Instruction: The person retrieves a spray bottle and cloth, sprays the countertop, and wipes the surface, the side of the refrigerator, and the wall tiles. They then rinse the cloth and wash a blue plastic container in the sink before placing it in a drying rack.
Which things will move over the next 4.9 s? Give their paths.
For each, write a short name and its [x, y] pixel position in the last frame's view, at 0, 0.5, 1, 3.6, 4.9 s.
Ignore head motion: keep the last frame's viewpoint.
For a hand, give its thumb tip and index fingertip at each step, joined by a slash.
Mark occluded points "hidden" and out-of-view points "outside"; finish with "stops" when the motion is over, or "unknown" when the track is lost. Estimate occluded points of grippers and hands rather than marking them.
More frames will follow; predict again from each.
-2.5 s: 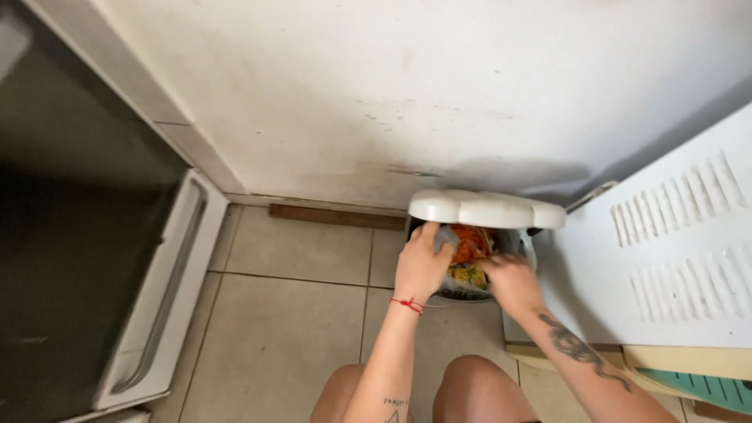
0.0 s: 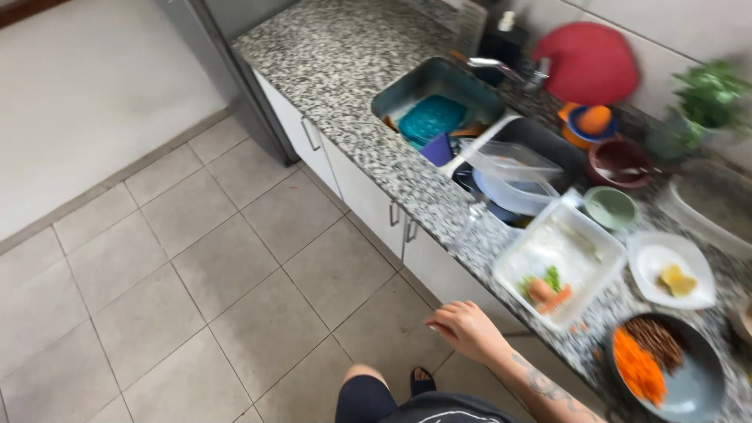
clear spray bottle with white trigger: hidden hidden hidden [265, 115] [282, 38]
white cabinet door: [296, 132] [296, 132] [296, 132] [254, 152] hidden
right hand: [432, 325]/[427, 326] [312, 179]/[306, 182] [267, 86]/[265, 87] [260, 60]/[283, 64] outside/[265, 2]

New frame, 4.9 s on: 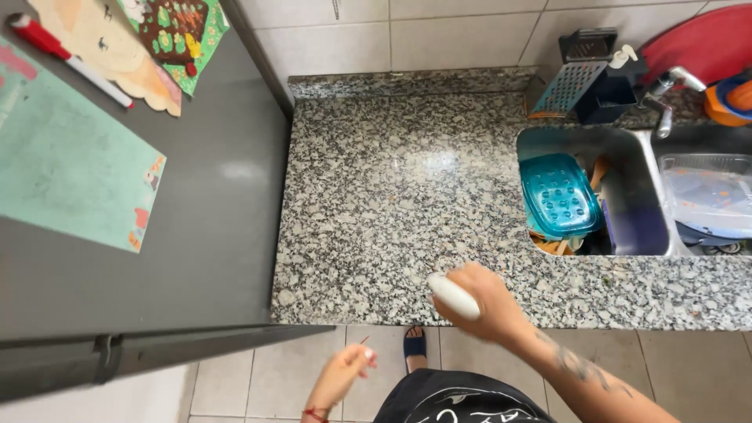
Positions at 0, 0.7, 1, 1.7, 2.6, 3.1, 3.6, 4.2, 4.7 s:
clear spray bottle with white trigger: [456, 300] [547, 335] [576, 312] [492, 318] outside outside outside stops
orange cloth: [552, 246] [552, 246] [552, 246] [552, 246] [561, 251] [625, 210] [599, 197] [631, 197] [631, 172]
chrome faucet handle: [687, 79] [687, 79] [687, 79] [687, 79] [687, 79] [687, 79] [687, 79] [680, 75] [704, 63]
left hand: [371, 352]/[377, 361] [404, 93]/[402, 79] [388, 78]/[392, 76] [406, 79]/[407, 80] [559, 236]/[554, 246] [634, 175]/[629, 190] [604, 166]/[606, 176] [642, 155]/[622, 162] [630, 145]/[631, 151]
right hand: [436, 302]/[453, 299] [522, 300]/[536, 312] [560, 265]/[570, 274] [474, 288]/[495, 295] outside outside outside [692, 75]/[679, 55] [695, 100]/[715, 59]

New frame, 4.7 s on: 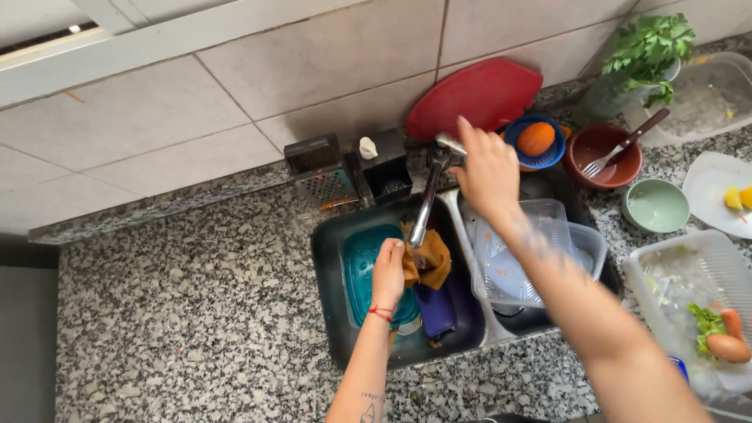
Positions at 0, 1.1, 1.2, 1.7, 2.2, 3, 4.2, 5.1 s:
orange cloth: [428, 260] [413, 303] [420, 292] [415, 285] [408, 287] [398, 267] [418, 258] [423, 328]
left hand: [400, 250]/[408, 251] [406, 257]/[404, 257] [390, 255]/[390, 254] [389, 257]/[384, 251] [396, 261]/[391, 252] [385, 252]/[386, 247] [400, 270]/[394, 242] [409, 301]/[432, 298]
right hand: [454, 185]/[454, 144] [411, 264]/[408, 254] [414, 259]/[411, 252] [419, 247]/[418, 244] [425, 261]/[425, 238] [421, 259]/[445, 237] [442, 272]/[441, 239] [410, 334]/[403, 314]

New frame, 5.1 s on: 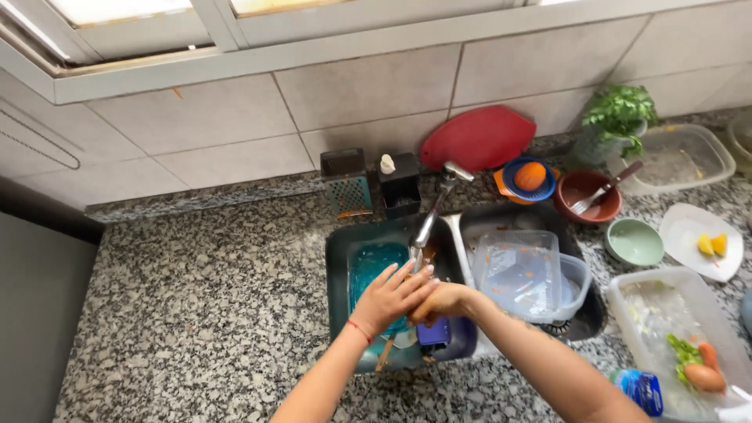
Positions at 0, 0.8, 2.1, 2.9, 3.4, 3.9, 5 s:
orange cloth: [421, 313] [429, 304] [423, 309] [429, 292] [452, 206] [433, 296] outside
left hand: [410, 287]/[431, 284] [439, 328]/[435, 318] [412, 291]/[418, 292] [435, 324]/[423, 303] [401, 331]/[399, 326] [423, 298]/[419, 272] outside
right hand: [408, 323]/[404, 306] [427, 290]/[432, 290] [420, 321]/[426, 320] [446, 287]/[443, 281] [473, 209]/[462, 178] [425, 322]/[436, 276] [501, 381]/[489, 386]

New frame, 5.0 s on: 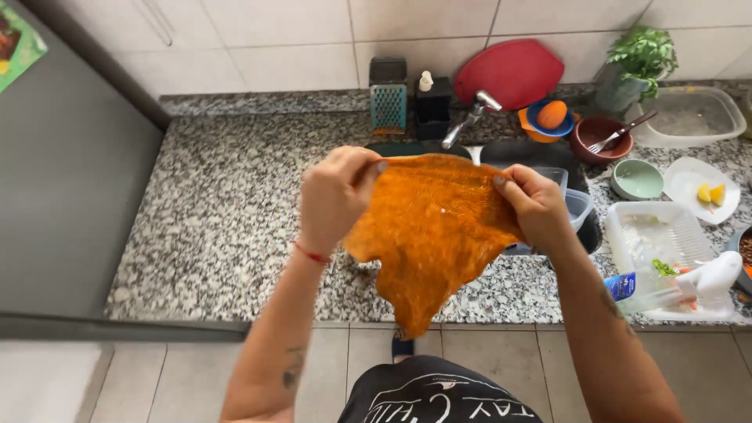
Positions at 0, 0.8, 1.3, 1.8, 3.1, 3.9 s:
orange cloth: [429, 229] outside [87, 318] [235, 272] [311, 203] [153, 182]
left hand: [385, 177]/[389, 173] [311, 394]/[313, 398] outside/[149, 422] [149, 363]/[163, 358] [151, 359]/[164, 357] [165, 324]/[171, 335]
right hand: [498, 191]/[489, 197] outside/[360, 381] [93, 312]/[94, 280] [244, 274]/[232, 252] [292, 191]/[300, 176] [136, 192]/[116, 178]

